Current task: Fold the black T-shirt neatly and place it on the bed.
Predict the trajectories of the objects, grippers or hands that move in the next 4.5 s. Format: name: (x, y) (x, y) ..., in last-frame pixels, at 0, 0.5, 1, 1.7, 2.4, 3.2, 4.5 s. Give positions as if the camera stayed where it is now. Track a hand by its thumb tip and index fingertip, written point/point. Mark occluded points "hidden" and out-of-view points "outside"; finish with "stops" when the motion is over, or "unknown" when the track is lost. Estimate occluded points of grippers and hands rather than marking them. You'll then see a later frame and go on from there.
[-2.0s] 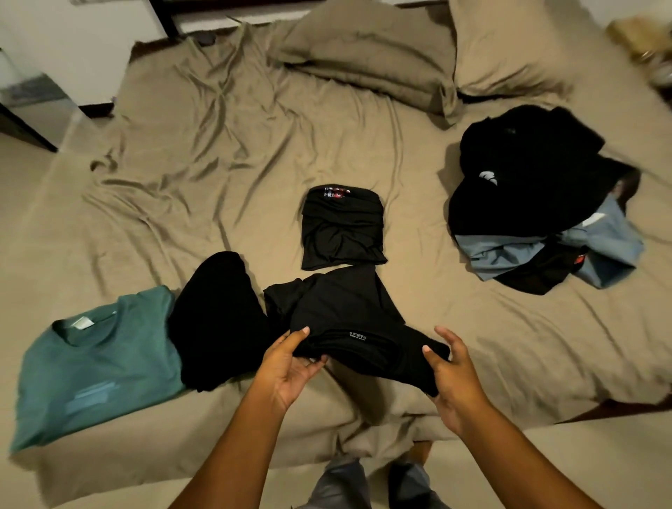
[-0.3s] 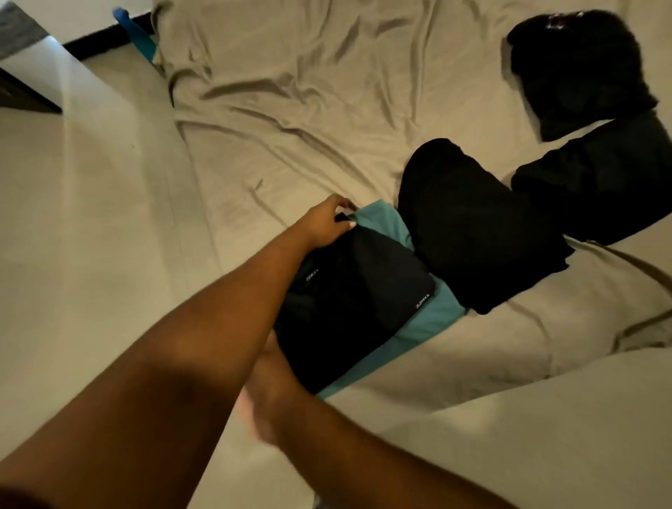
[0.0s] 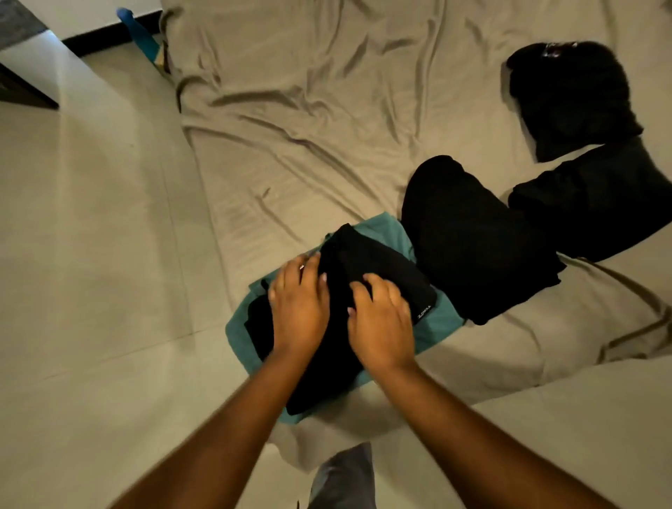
left hand: (328, 285)/(318, 261) (335, 342)/(307, 303) (622, 375)/(563, 307) outside outside outside outside
right hand: (349, 318)/(355, 287) (401, 315)/(408, 270) outside outside outside outside outside

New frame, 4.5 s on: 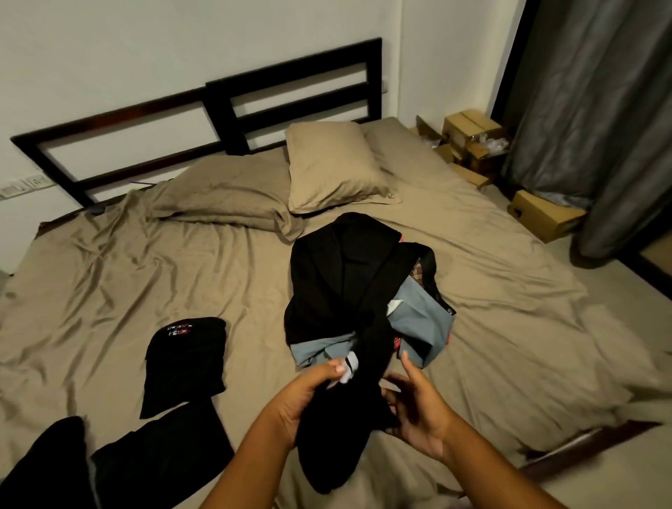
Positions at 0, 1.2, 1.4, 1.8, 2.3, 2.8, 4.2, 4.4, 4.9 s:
black T-shirt with white star print: (344, 404) (286, 368) (266, 410) (320, 443) (261, 454) (213, 501) (119, 464) (115, 468) (123, 456)
left hand: (350, 375)/(359, 370) (108, 382)/(146, 396) (65, 416)/(90, 443) outside/(150, 501) outside/(6, 502) outside outside outside outside
right hand: (392, 356)/(368, 376) (306, 409)/(290, 386) (280, 427)/(238, 419) (321, 365)/(318, 360) (272, 374)/(271, 332) outside outside outside (69, 417)/(76, 415)

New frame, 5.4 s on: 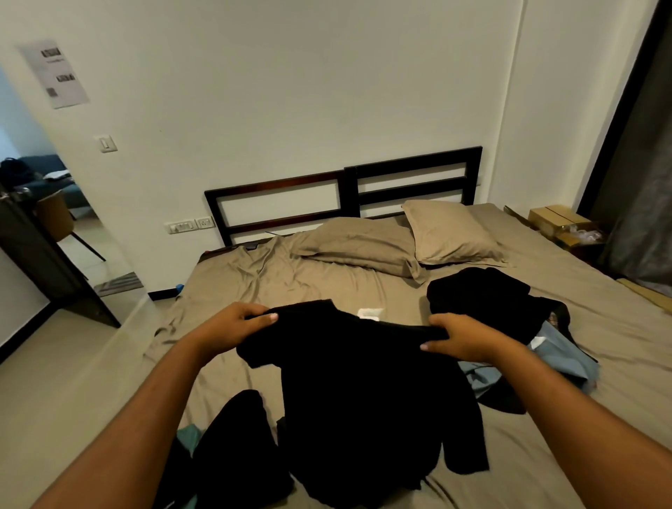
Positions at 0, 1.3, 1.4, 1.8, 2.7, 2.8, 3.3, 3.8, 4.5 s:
black T-shirt with white star print: (362, 399) (357, 424) (367, 412) (370, 439) (356, 420) (357, 425) (363, 435) (401, 442) (385, 428)
left hand: (276, 315)/(275, 334) (248, 350)/(244, 370) (260, 339)/(253, 355) (299, 363)/(296, 369) (348, 377)/(345, 357) (345, 382)/(341, 362) (348, 408)/(335, 384) (397, 380)/(400, 355) (382, 359)/(394, 347)
right hand: (420, 347)/(423, 341) (432, 325)/(432, 340) (413, 312)/(415, 324) (402, 352)/(403, 353) (348, 362)/(341, 376) (341, 374)/(343, 382) (383, 378)/(391, 372) (449, 373)/(455, 375) (393, 400)/(390, 387)

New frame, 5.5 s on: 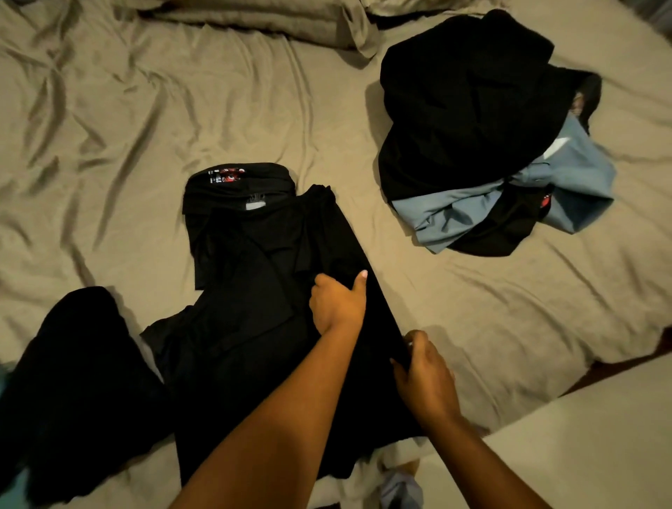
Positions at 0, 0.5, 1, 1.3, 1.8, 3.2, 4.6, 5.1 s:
black T-shirt with white star print: (299, 336) (307, 343) (287, 342) (288, 347) (284, 346) (307, 340) (291, 303) (299, 299)
left hand: (365, 274)/(334, 283) (327, 257)/(326, 256) (342, 298)/(323, 261) (236, 428)/(196, 426) (234, 468)/(232, 442) (279, 469)/(268, 468) (245, 346)/(241, 334) (219, 330)/(218, 337)
right hand: (393, 360)/(403, 350) (417, 431)/(410, 392) (369, 455)/(361, 416) (280, 413)/(278, 397) (194, 418)/(206, 402) (391, 408)/(401, 402) (370, 294)/(361, 287) (367, 287)/(366, 289)

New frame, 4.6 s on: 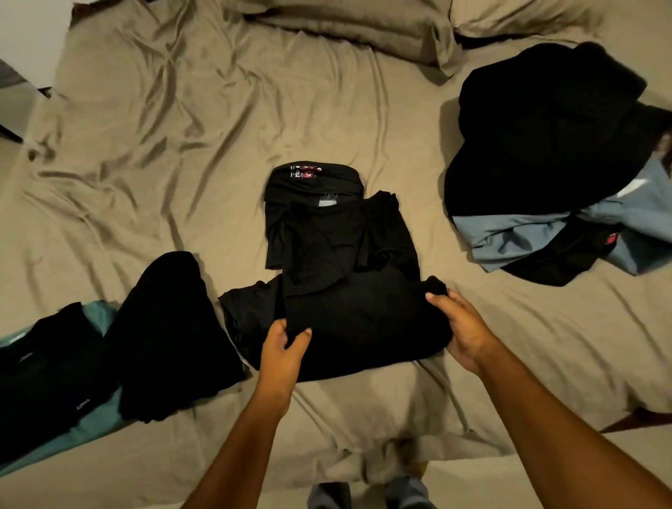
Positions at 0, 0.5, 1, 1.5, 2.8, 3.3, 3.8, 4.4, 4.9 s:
black T-shirt with white star print: (352, 294) (355, 291) (354, 291) (361, 299) (374, 353) (369, 355) (378, 356) (377, 352) (377, 365)
left hand: (310, 323)/(306, 312) (286, 306)/(283, 312) (307, 225)/(282, 217) (297, 288)/(304, 268) (294, 332)/(289, 342) (281, 340)/(273, 338) (332, 294)/(334, 291) (348, 318)/(340, 307) (335, 351)/(326, 351)
right hand: (424, 299)/(415, 291) (418, 292)/(416, 294) (390, 230)/(406, 224) (423, 276)/(418, 260) (426, 326)/(423, 324) (458, 360)/(464, 367) (298, 455)/(289, 463) (319, 396)/(297, 404) (371, 422)/(359, 414)

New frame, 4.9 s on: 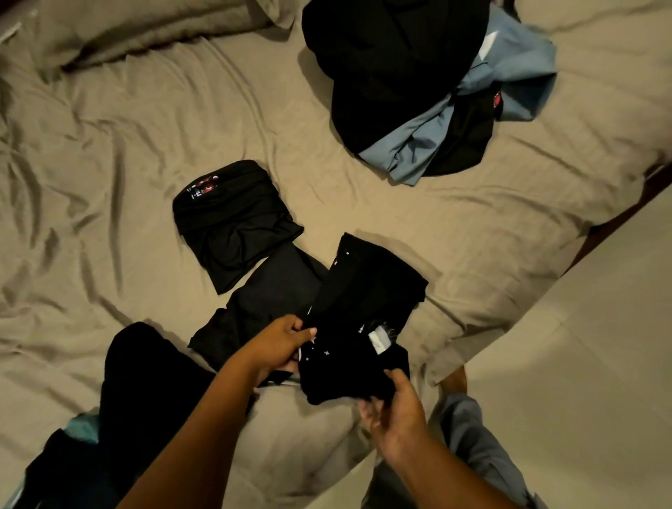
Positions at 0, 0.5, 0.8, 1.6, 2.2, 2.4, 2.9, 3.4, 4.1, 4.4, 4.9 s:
black T-shirt with white star print: (359, 320) (359, 337) (363, 340) (292, 399) outside outside outside outside outside outside hidden
left hand: (316, 330)/(307, 334) (344, 284)/(323, 267) (370, 273)/(341, 253) (202, 443)/(202, 411) outside outside outside outside outside/(265, 460) (452, 438)/(398, 379) (498, 179)/(449, 152)
right hand: (380, 371)/(370, 370) (346, 384)/(345, 388) (351, 384)/(347, 382) (349, 363)/(339, 347) (75, 498)/(96, 464) (45, 504)/(64, 480) (76, 500)/(89, 455) outside/(48, 499) outside/(481, 458) (629, 476)/(638, 381) (632, 192)/(641, 139)

